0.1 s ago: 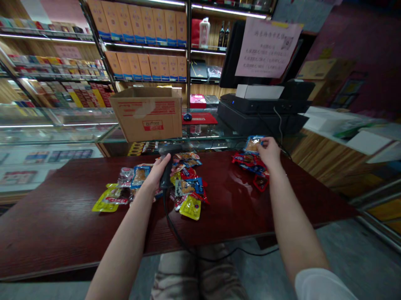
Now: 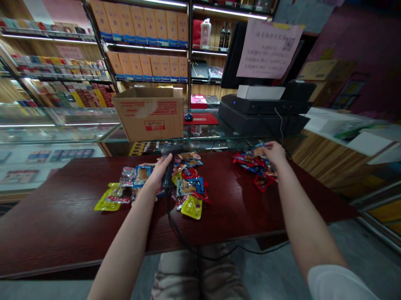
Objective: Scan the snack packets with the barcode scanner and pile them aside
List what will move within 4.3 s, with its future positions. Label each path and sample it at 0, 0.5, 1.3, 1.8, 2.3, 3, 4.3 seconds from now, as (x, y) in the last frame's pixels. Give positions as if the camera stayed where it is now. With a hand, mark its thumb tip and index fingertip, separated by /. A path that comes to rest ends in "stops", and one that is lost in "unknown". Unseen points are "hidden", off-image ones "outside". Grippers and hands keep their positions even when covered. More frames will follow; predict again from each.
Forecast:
black barcode scanner: (169, 167) (165, 167) (164, 170) (166, 169) (178, 168) (192, 172) (136, 172)
blue-edged snack packet: (260, 151) (264, 158) hidden hidden hidden hidden hidden
clear and orange snack packet: (188, 156) (188, 156) (187, 156) (202, 153) (228, 154) (231, 168) (265, 154)
left hand: (175, 153)/(178, 160) (171, 153)/(175, 159) (170, 153)/(175, 160) (174, 154)/(176, 160) (185, 160)/(189, 163) (197, 168)/(199, 176) (154, 158)/(147, 159)
right hand: (263, 150)/(262, 147) (261, 153)/(262, 159) (188, 157)/(197, 158) (208, 154)/(211, 153) (237, 152)/(240, 150) (223, 161)/(221, 160) (264, 152)/(264, 152)

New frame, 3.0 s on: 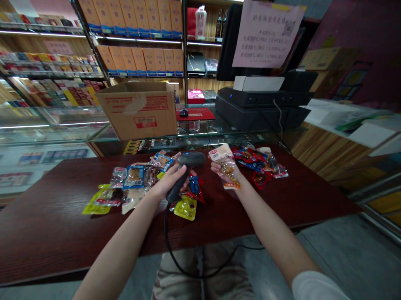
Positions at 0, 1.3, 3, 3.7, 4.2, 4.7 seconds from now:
black barcode scanner: (184, 171) (124, 173) (174, 170) (182, 173) (186, 176) (180, 174)
clear and orange snack packet: (226, 166) (263, 149) (272, 166) stops
blue printed snack packet: (192, 185) (192, 185) (203, 172) (217, 163) (215, 166) (217, 163)
left hand: (189, 166)/(192, 175) (144, 157)/(137, 159) (182, 164)/(181, 164) (185, 167)/(190, 173) (189, 170)/(195, 177) (180, 166)/(191, 174)
right hand: (218, 157)/(216, 157) (262, 147)/(262, 147) (205, 179)/(207, 168) (217, 170)/(222, 157) (214, 173)/(217, 159) (216, 171)/(221, 158)

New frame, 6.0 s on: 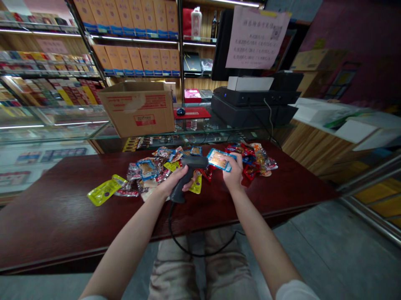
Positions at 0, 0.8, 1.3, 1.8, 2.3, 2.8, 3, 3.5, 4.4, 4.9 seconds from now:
black barcode scanner: (187, 172) (171, 164) (171, 164) (177, 167) (187, 173) (192, 177) (187, 173) (164, 164) (167, 165) (178, 166)
blue printed snack packet: (221, 161) (232, 166) (236, 170) (236, 170) (236, 170) (236, 170) (236, 170) (236, 170) (236, 170) hidden
red snack packet: (206, 172) (206, 172) (219, 162) (216, 160) (217, 159) (217, 160) (218, 158) (248, 167) stops
blue-edged snack packet: (196, 151) (196, 151) (196, 151) (196, 151) (196, 151) (196, 151) (196, 151) (196, 151) (194, 151) (210, 150)
left hand: (189, 166)/(195, 179) (170, 153)/(179, 158) (171, 152)/(180, 159) (178, 158)/(188, 167) (190, 167)/(196, 176) (196, 170)/(198, 176) (192, 166)/(196, 176) (163, 149)/(172, 157) (166, 150)/(174, 158) (181, 159)/(187, 167)
right hand: (224, 162)/(220, 160) (216, 164)/(220, 155) (218, 159)/(224, 154) (213, 167)/(219, 150) (211, 171)/(223, 147) (210, 171)/(222, 147) (212, 168)/(225, 146) (233, 162)/(239, 152) (196, 159)/(200, 152) (213, 153)/(214, 148)

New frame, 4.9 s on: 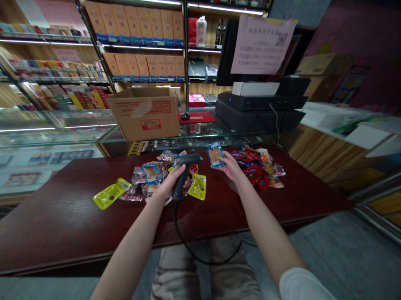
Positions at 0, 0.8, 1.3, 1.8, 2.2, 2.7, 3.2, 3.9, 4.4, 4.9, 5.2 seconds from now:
black barcode scanner: (183, 172) (187, 173) (190, 175) (183, 171) (167, 168) (166, 171) (167, 171) (168, 170) (170, 168) (188, 174) (193, 177)
blue-edged snack packet: (216, 156) (212, 156) (211, 157) (221, 154) (231, 164) (242, 171) stops
blue-edged snack packet: hidden hidden hidden (197, 157) (197, 157) (195, 158) (193, 160) (202, 163) (204, 156) (222, 158) (222, 155)
left hand: (186, 165)/(191, 172) (190, 167)/(196, 177) (195, 169)/(198, 178) (186, 163)/(193, 171) (170, 155)/(176, 161) (167, 153)/(174, 163) (167, 154)/(176, 162) (170, 155)/(175, 164) (171, 155)/(178, 164) (191, 166)/(196, 174) (198, 170)/(199, 181)
right hand: (218, 159)/(219, 153) (213, 160)/(213, 155) (212, 157)/(212, 156) (223, 154)/(221, 151) (238, 159)/(238, 153) unknown

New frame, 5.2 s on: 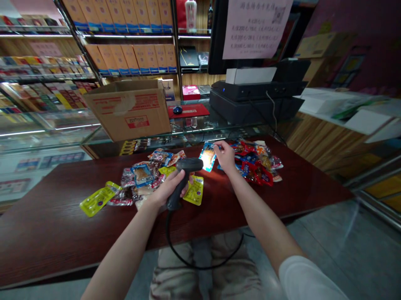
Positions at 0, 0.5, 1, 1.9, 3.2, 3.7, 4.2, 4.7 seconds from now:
black barcode scanner: (183, 178) (171, 170) (160, 169) (163, 168) (161, 165) (169, 163) (167, 165) (162, 165)
blue-edged snack packet: (209, 156) (221, 157) (211, 166) stops
clear and orange snack packet: (177, 157) (177, 157) (177, 157) (188, 152) (209, 140) (209, 141) (200, 145) (215, 154)
left hand: (187, 171)/(191, 181) (173, 160)/(182, 167) (162, 145)/(167, 151) (164, 149)/(170, 152) (162, 150)/(173, 153) (170, 154)/(180, 158) (166, 153)/(179, 159) (160, 149)/(173, 154)
right hand: (215, 146)/(213, 147) (224, 146)/(223, 144) (184, 167)/(191, 167) (194, 160)/(196, 156) (209, 149)/(206, 148) (210, 152)/(204, 155) (207, 154)/(206, 159) (219, 151)/(224, 149)

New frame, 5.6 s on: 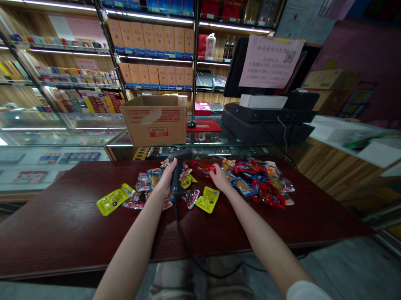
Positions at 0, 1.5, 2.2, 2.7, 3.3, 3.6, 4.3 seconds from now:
black barcode scanner: hidden (181, 174) (178, 174) (178, 177) (178, 174) (184, 176) (173, 174)
red snack packet: (204, 168) (219, 155) (243, 165) stops
yellow snack packet: (207, 199) (207, 199) (207, 199) (209, 199) (222, 165) (213, 168) (223, 165)
right hand: (209, 171)/(207, 170) (227, 164)/(222, 163) (214, 182)/(217, 180) (214, 204)/(216, 192) (221, 166)/(222, 160) (213, 170)/(213, 163) (223, 165)/(227, 158)

